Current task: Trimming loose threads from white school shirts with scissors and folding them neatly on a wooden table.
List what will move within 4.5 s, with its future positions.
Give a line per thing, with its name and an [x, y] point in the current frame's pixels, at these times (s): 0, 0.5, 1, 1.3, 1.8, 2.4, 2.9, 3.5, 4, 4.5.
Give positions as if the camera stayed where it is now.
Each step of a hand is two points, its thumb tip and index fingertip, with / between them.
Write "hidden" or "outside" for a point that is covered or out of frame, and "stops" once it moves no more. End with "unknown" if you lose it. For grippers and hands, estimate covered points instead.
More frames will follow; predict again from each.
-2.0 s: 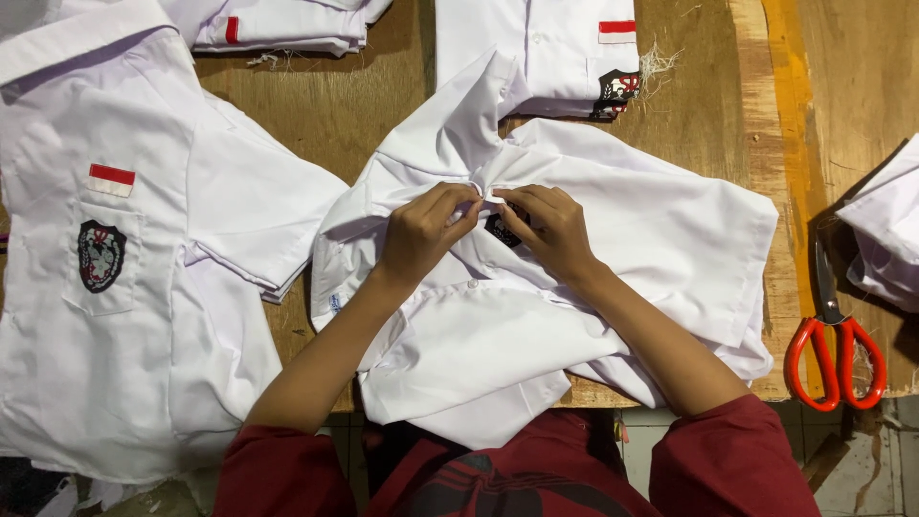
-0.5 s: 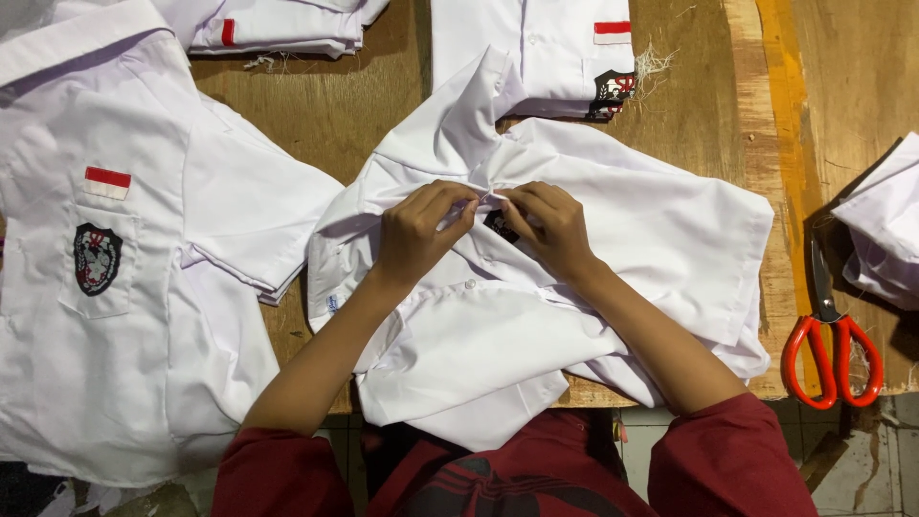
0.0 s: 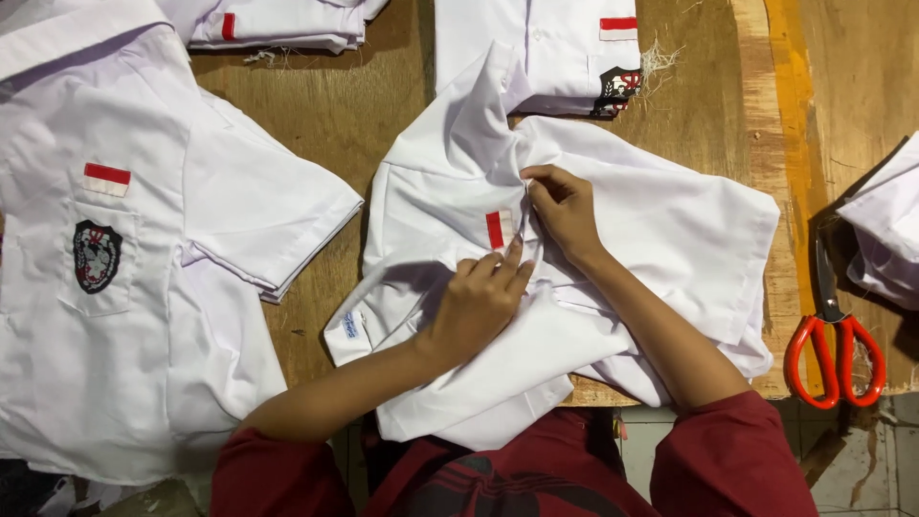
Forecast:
red-handled scissors: [831, 325] [831, 325] [831, 325] [831, 325] [831, 325] [845, 326] [790, 333] [606, 227] [585, 306] [570, 287]
left hand: [517, 273]/[527, 265] [516, 275]/[526, 264] [497, 215]/[483, 205] [489, 203]/[483, 204] [584, 294]/[579, 285] [740, 371]/[776, 334] [674, 348]/[699, 331] [478, 222]/[478, 202] [481, 205]/[477, 203] [475, 203]/[471, 203]
right hand: [531, 185]/[518, 176] [528, 195]/[514, 180] [503, 209]/[501, 196] [501, 211]/[498, 201] [606, 229]/[602, 221] [837, 361]/[883, 350] [790, 355]/[808, 345] [604, 253]/[628, 219] [582, 297]/[574, 343] [564, 285]/[563, 327]

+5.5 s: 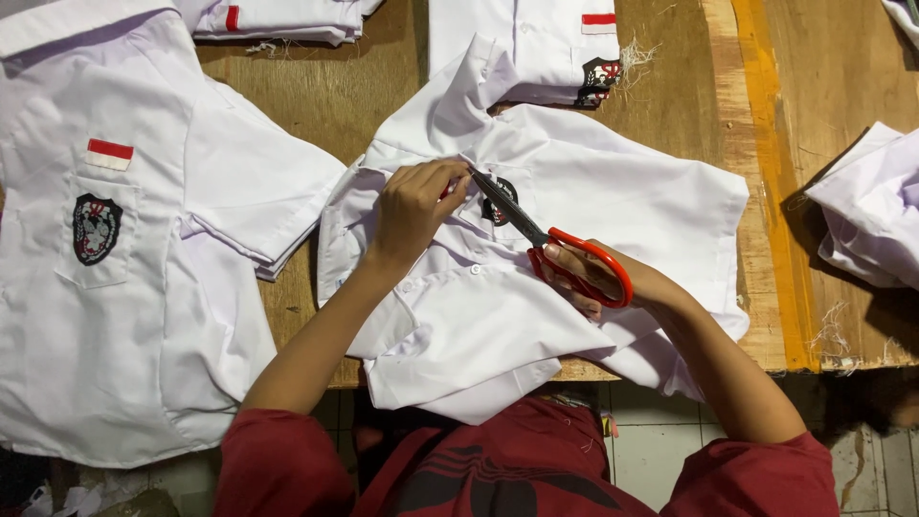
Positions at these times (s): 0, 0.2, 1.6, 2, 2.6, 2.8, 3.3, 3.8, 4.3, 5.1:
white school shirt: [524, 256] [524, 255] [551, 261] [536, 263] [524, 271] [523, 281] [530, 297] [525, 288] [516, 272] [529, 283]
red-handled scissors: [553, 247] [555, 250] [797, 263] stops
left hand: [467, 176]/[464, 178] [468, 176]/[465, 178] [531, 323]/[533, 304] [447, 367]/[438, 304] [390, 328]/[377, 344] [363, 327]/[373, 352] [363, 354]/[365, 368] [321, 286]/[329, 315] [410, 334]/[450, 301] [544, 314]/[547, 297]
right hand: [547, 248]/[551, 289] [547, 250]/[552, 290] [794, 278]/[822, 263] [621, 328]/[616, 311] [665, 320]/[673, 312] [706, 337]/[699, 342] [747, 427]/[745, 411] [742, 327]/[716, 338] [683, 367]/[665, 327] [564, 304]/[564, 304]

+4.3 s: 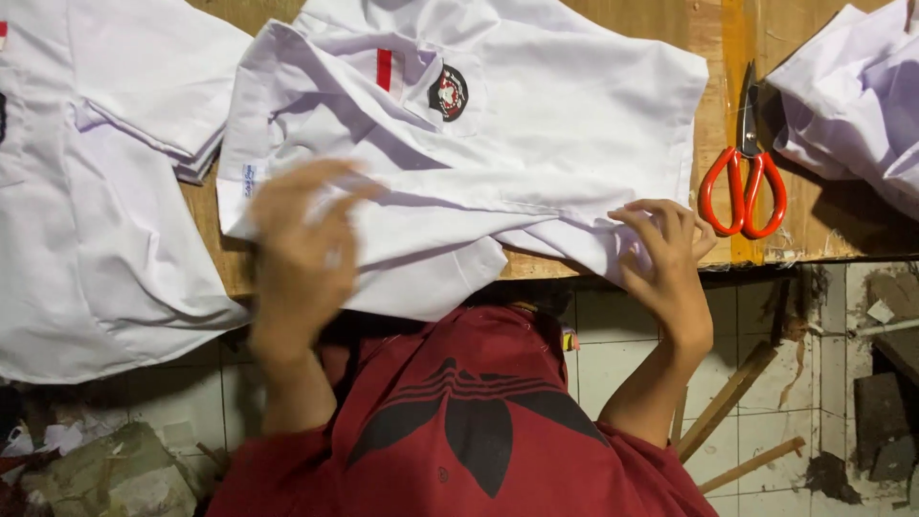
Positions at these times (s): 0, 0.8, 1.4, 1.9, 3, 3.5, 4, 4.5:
white school shirt: [459, 161] [465, 161] [469, 163] [475, 167] [463, 164] [466, 140] [458, 134] [453, 133]
red-handled scissors: [745, 158] [745, 158] [745, 158] [745, 158] [719, 288] [597, 252] [614, 254] [598, 264]
left hand: [337, 218]/[376, 177] [488, 204]/[491, 186] [497, 206]/[495, 198] [496, 198]/[494, 196] [480, 192]/[489, 197] [492, 182]/[485, 182] [480, 174]/[484, 186] [487, 173]/[483, 185]
right hand: [630, 259]/[612, 217] [509, 194]/[510, 195] [542, 203]/[541, 202] [742, 203]/[744, 199] [707, 288]/[727, 267] [592, 279]/[613, 242] [607, 305]/[630, 241] [595, 306]/[618, 255]

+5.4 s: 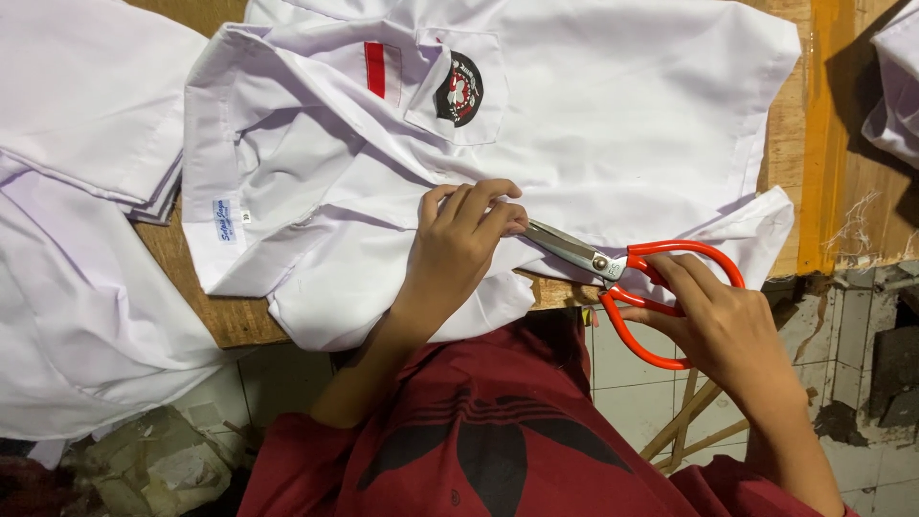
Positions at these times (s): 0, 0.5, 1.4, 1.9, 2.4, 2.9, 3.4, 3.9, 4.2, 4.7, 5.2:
white school shirt: [474, 169] [477, 170] [506, 164] [506, 164] [506, 164] [503, 167] [497, 163] [485, 169] [482, 169] [497, 162] [503, 154]
red-handled scissors: [623, 273] [637, 278] [890, 160] [898, 179] stops
left hand: [514, 209]/[512, 218] [509, 210]/[509, 222] [526, 300]/[519, 310] [470, 235]/[483, 234] [466, 236]/[466, 218] [471, 236]/[473, 217] [465, 236]/[469, 217] [453, 242]/[457, 242] [396, 227]/[414, 214] [393, 65]/[374, 69] [370, 27]/[356, 47]
right hand: [627, 318]/[650, 255] [633, 320]/[659, 263] [826, 189]/[868, 169] [809, 193]/[833, 179] [648, 345]/[650, 334] [737, 226]/[750, 200] outside [743, 237]/[747, 212] [718, 225]/[715, 194] [718, 184]/[706, 172] [765, 95]/[758, 95]

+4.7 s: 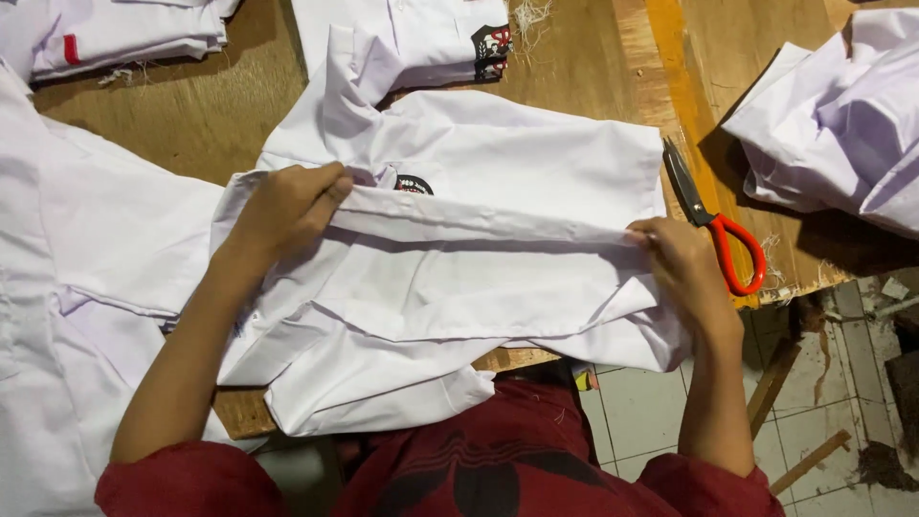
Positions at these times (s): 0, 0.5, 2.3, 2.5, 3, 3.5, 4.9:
white school shirt: [452, 251] [456, 245] [529, 172] [516, 171] [515, 178] [505, 176] [485, 199]
left hand: [360, 195]/[348, 199] [343, 172]/[334, 185] [291, 213]/[299, 217] [282, 197]/[311, 191] [371, 247]/[369, 246] [329, 222]/[322, 221] [315, 212]/[305, 214]
right hand: [633, 246]/[622, 238] [643, 179]/[640, 179] [803, 62]/[784, 54] [758, 78]/[722, 48] [456, 264]/[450, 261] [471, 338]/[460, 325] [388, 471]/[426, 457]

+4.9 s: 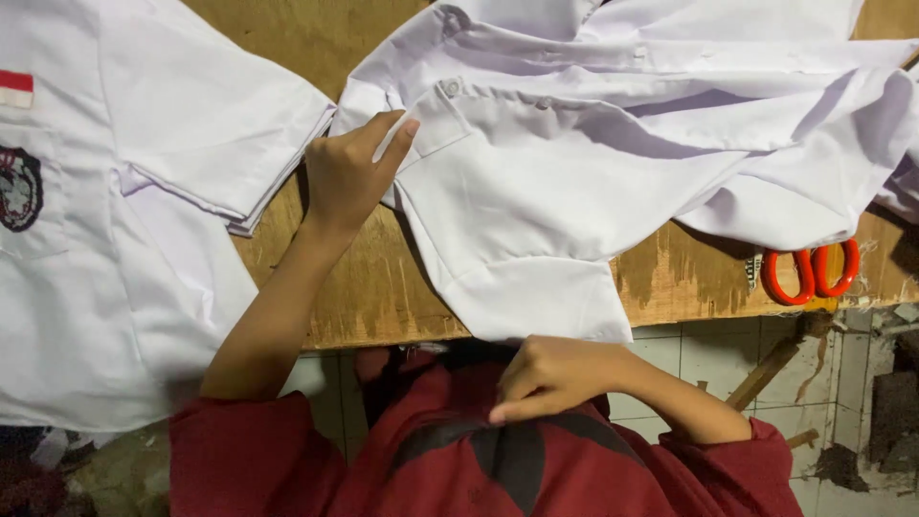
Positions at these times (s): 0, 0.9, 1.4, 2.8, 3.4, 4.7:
white school shirt: [596, 144] [613, 137] [602, 144] [624, 162] [635, 148] [619, 124]
left hand: [414, 124]/[400, 125] [405, 129]/[385, 130] [433, 161]/[425, 118] [483, 163]/[462, 154] [484, 105]/[475, 117] [478, 109]/[486, 123]
right hand: [478, 416]/[506, 406] [703, 205]/[736, 183] [491, 23]/[486, 11] [492, 154]/[489, 145] [518, 97]/[511, 96] [499, 113]/[504, 100]

